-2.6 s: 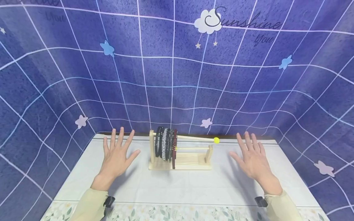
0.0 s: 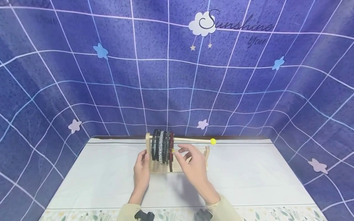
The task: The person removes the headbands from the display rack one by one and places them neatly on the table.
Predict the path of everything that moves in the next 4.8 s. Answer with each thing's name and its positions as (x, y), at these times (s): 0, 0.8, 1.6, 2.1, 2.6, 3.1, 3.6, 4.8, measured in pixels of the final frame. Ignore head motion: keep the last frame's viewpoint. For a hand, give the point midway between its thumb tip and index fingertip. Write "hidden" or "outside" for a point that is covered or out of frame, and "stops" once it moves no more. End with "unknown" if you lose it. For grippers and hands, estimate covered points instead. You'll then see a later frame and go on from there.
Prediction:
dark red toothed headband: (171, 150) (171, 147) (176, 143) (185, 135) (194, 130) (208, 128) (222, 127) (232, 133)
right hand: (173, 149) (167, 144) (173, 142) (183, 136) (192, 132) (207, 130) (221, 130) (231, 138)

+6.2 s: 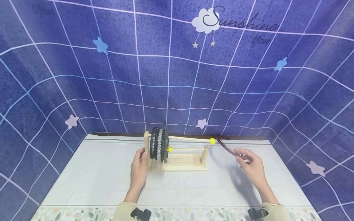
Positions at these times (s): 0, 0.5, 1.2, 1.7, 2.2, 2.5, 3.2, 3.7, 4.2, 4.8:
dark red toothed headband: (226, 147) (222, 156) (221, 159) (220, 162) (218, 163) stops
right hand: (232, 154) (229, 155) (228, 157) (227, 160) (225, 159) (225, 160) (227, 159) (231, 150) (225, 147) (208, 149)

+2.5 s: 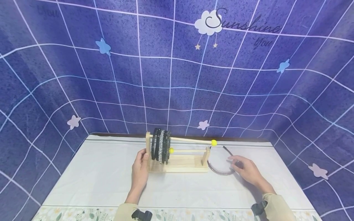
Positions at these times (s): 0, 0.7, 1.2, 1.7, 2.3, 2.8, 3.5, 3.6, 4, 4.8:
right hand: (226, 162) (228, 161) (232, 152) (227, 149) (210, 150) (193, 149) (179, 147) (177, 146) (170, 144) (165, 142)

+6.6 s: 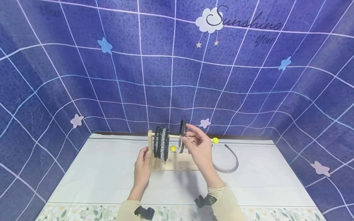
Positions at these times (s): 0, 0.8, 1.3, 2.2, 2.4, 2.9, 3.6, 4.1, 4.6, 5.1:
black toothed headband: (184, 133) (192, 131) (201, 130) (216, 129) (218, 129) (225, 131) (229, 136) (232, 138) (237, 141) (240, 143)
right hand: (180, 132) (189, 129) (199, 128) (214, 128) (216, 127) (223, 129) (230, 135) (233, 142) (237, 147) (240, 150)

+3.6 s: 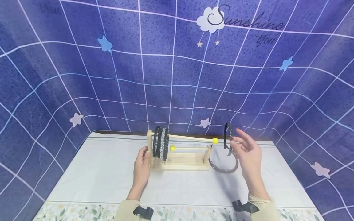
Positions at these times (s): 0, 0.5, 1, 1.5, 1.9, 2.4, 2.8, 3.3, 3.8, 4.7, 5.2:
black toothed headband: (230, 137) (232, 139) (237, 141) (240, 143) (244, 145) (246, 151) (246, 156) (249, 161) (251, 163) (250, 166) (250, 167)
right hand: (230, 136) (233, 143) (237, 147) (240, 150) (243, 153) (247, 158) (250, 164) (254, 168) (257, 170) (256, 173) (256, 174)

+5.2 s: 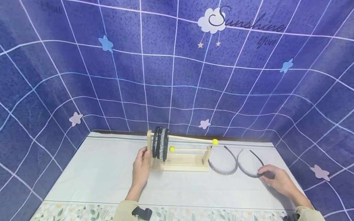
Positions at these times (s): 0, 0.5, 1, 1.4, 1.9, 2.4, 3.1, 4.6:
right hand: (256, 175) (256, 173) (255, 171) (251, 170) (245, 166) (233, 160) (216, 160) (179, 153)

